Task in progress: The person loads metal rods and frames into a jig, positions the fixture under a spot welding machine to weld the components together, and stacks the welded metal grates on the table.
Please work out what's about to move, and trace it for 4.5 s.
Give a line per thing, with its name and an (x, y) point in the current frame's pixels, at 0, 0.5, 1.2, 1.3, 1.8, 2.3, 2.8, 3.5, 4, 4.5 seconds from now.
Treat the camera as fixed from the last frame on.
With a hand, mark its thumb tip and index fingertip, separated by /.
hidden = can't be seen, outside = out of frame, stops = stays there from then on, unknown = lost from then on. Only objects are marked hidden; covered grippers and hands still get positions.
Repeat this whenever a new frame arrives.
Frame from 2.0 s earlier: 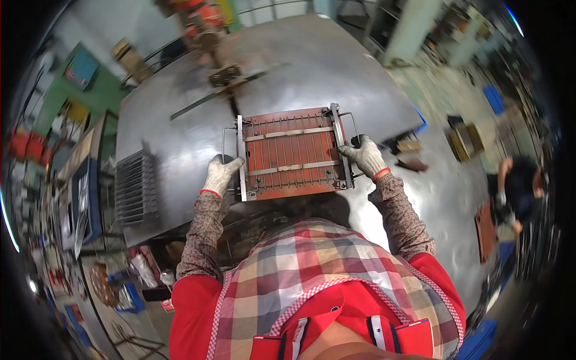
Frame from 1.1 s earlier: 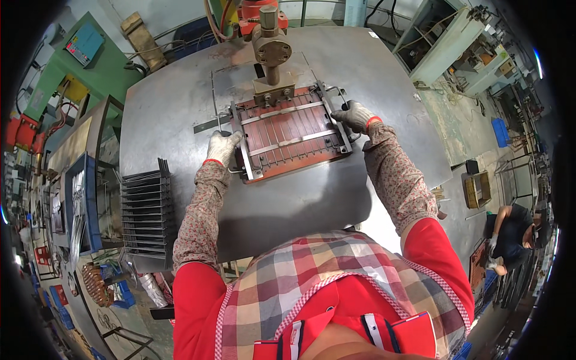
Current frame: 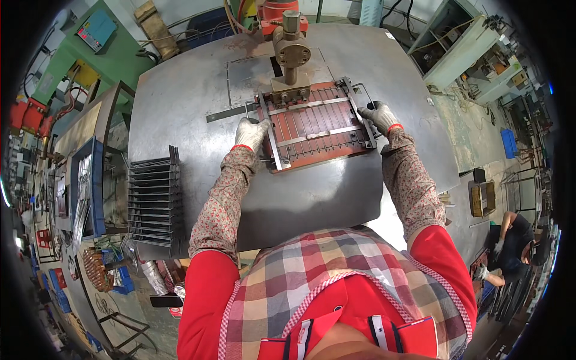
dark red jig board with handles: (316, 125) (282, 135) (276, 128) (267, 119) (285, 116) (292, 130) (315, 125) (282, 135) (284, 133) (298, 158)
silver ladder-shaped clamp frame: (316, 121) (281, 133) (275, 127) (266, 120) (284, 112) (291, 125) (313, 121) (281, 130) (282, 126) (307, 145)
metal wire grate: (316, 123) (283, 134) (277, 127) (267, 118) (286, 114) (292, 129) (314, 124) (282, 133) (284, 130) (298, 157)
left hand: (269, 122)/(256, 127) (231, 134)/(224, 139) (214, 129)/(214, 141) (214, 131)/(219, 141) (236, 114)/(213, 107) (247, 135)/(223, 130) (272, 130)/(244, 122) (230, 139)/(219, 135) (232, 139)/(219, 137) (237, 132)/(222, 131)
right hand: (360, 110)/(370, 108) (326, 119)/(346, 115) (324, 104)/(340, 92) (320, 95)/(337, 79) (332, 110)/(351, 96) (343, 119)/(360, 101) (360, 109)/(374, 103) (327, 120)/(346, 110) (332, 116)/(349, 95) (363, 139)/(363, 123)

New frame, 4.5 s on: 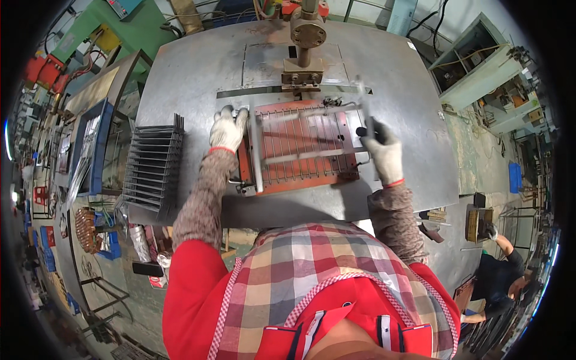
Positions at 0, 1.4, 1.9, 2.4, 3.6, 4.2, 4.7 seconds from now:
dark red jig board with handles: (300, 147) (296, 143) (297, 139) (302, 140) (386, 260) stops
silver ladder-shaped clamp frame: (311, 135) (419, 158) stops
metal wire grate: (300, 145) (169, 173) (139, 186) (131, 200) hidden hidden hidden
left hand: (244, 111)/(230, 108) (160, 157)/(167, 146) (123, 192)/(127, 194) (135, 173)/(130, 178) (385, 217)/(378, 217) (384, 219)/(379, 212) (383, 223)/(380, 213)
right hand: (366, 137)/(369, 121) (361, 128)/(362, 124) (361, 126)/(361, 120) (364, 128)/(364, 122) (389, 287)/(391, 286) (353, 356)/outside outside

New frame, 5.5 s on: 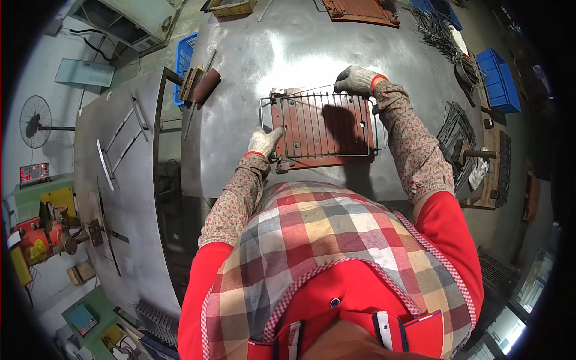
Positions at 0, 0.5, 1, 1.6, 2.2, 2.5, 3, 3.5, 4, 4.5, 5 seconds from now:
dark red jig board with handles: (322, 129) (322, 130) (322, 129) (340, 109) (408, 84) (377, 10) stops
orange-red jig board with handles: (360, 11) (360, 11) (360, 11) (360, 11) (360, 11) (360, 11) (360, 11) (315, 51) (296, 90) (288, 136) (283, 133)
silver ladder-shaped clamp frame: (121, 141) (121, 141) (121, 141) (121, 141) (121, 141) (118, 144) (176, 116) (353, 69) (331, 105) (284, 129) (281, 134)
metal wire grate: hidden hidden hidden hidden hidden hidden (313, 43) (312, 41) (295, 81) (283, 133) (280, 135)
bent wire frame: (324, 121) (323, 121) (326, 124) (344, 106) (409, 84) (376, 8) stops
left hand: (279, 129)/(265, 134) (284, 132)/(264, 134) (281, 128)/(262, 133) (306, 172)/(296, 170) (123, 170)/(116, 183) (130, 152)/(124, 160) (235, 145)/(229, 139) (280, 71)/(284, 77) (255, 106)/(254, 120) (248, 150)/(232, 157) (242, 140)/(228, 149)
right hand: (336, 89)/(338, 89) (329, 86)/(332, 80) (362, 122)/(383, 112) (282, 142)/(288, 138) (403, 122)/(407, 116) (364, 108)/(366, 101) (228, 117)/(238, 113) (388, 98)/(387, 98) (375, 108)/(374, 108) (331, 114)/(338, 101) (320, 124)/(334, 99)

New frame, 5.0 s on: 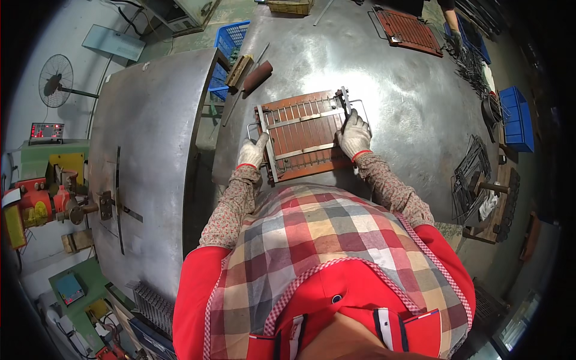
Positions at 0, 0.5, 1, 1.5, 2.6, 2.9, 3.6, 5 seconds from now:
orange-red jig board with handles: (304, 135) (301, 146) (200, 184) (143, 202) (143, 210) (146, 207) (154, 177) (141, 215)
silver ladder-shaped clamp frame: (306, 134) (303, 145) (186, 195) (132, 208) (130, 216) (132, 216) (138, 189) (127, 222)
metal wire grate: (304, 135) (301, 147) (185, 196) (133, 209) (131, 218) (133, 217) (139, 190) (127, 223)
left hand: (266, 135)/(250, 143) (257, 157)/(247, 163) (172, 224)/(175, 229) (137, 233)/(145, 239) (136, 241)/(146, 247) (136, 241)/(147, 246) (138, 216)/(149, 224) (133, 253)/(137, 251)
right hand: (341, 131)/(357, 110) (343, 121)/(354, 115) (223, 133)/(233, 110) (143, 154)/(147, 137) (136, 167)/(142, 147) (139, 162)/(145, 142) (144, 132)/(150, 117) (130, 170)/(129, 152)

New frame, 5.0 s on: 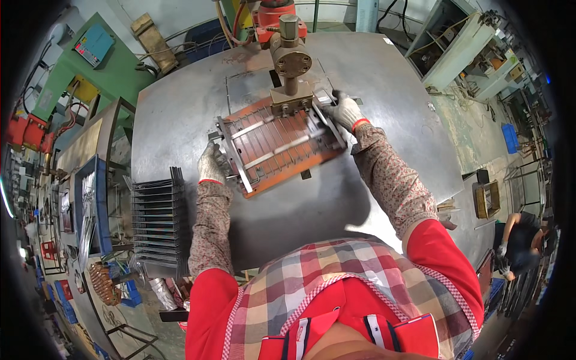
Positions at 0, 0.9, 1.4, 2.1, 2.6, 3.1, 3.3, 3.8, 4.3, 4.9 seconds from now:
orange-red jig board with handles: (280, 144) (293, 146) (315, 140) (300, 146) (284, 151) (301, 173) (298, 174) (297, 175) (297, 176) (301, 168)
silver ladder-shaped clamp frame: (279, 139) (292, 143) (312, 137) (299, 141) (283, 146) (300, 172) (325, 161) (407, 141) (410, 137) (410, 137)
metal wire grate: (280, 142) (293, 145) (314, 139) (301, 143) (284, 148) (300, 173) (297, 173) (297, 173) (279, 179) (158, 251)
left hand: (211, 142)/(218, 147) (242, 147)/(227, 141) (267, 143)/(246, 135) (251, 147)/(236, 137) (231, 150)/(226, 149) (240, 161)/(232, 164) (240, 142)/(227, 149) (243, 139)/(234, 147) (240, 130)/(231, 127) (143, 238)/(143, 226)
right hand: (322, 108)/(335, 96) (340, 124)/(358, 110) (357, 112)/(368, 103) (341, 120)/(355, 113) (326, 123)/(345, 112) (349, 157)/(353, 135) (386, 148)/(387, 132) (436, 161)/(451, 152) (358, 137)/(360, 124) (361, 135)/(361, 124)

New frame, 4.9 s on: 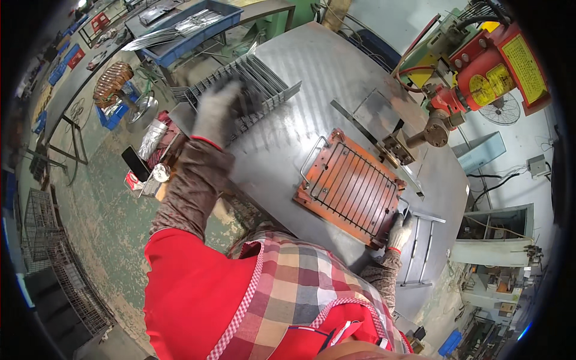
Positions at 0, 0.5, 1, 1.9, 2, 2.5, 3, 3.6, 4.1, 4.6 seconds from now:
orange-red jig board with handles: (351, 189) (352, 187) (351, 189) (347, 257) (352, 274) (342, 302) stops
metal wire grate: (236, 103) (207, 97) (204, 108) hidden hidden hidden hidden hidden hidden hidden
left hand: (241, 83)/(243, 79) (192, 86)/(192, 92) (232, 92)/(218, 89) (371, 235)/(364, 235) (379, 248)/(374, 249) (365, 282)/(363, 278) stops
right hand: (401, 215)/(406, 210) (402, 216)/(406, 212) (402, 217)/(406, 212) (335, 297)/(334, 299) (335, 316)/(334, 319) outside outside outside outside outside

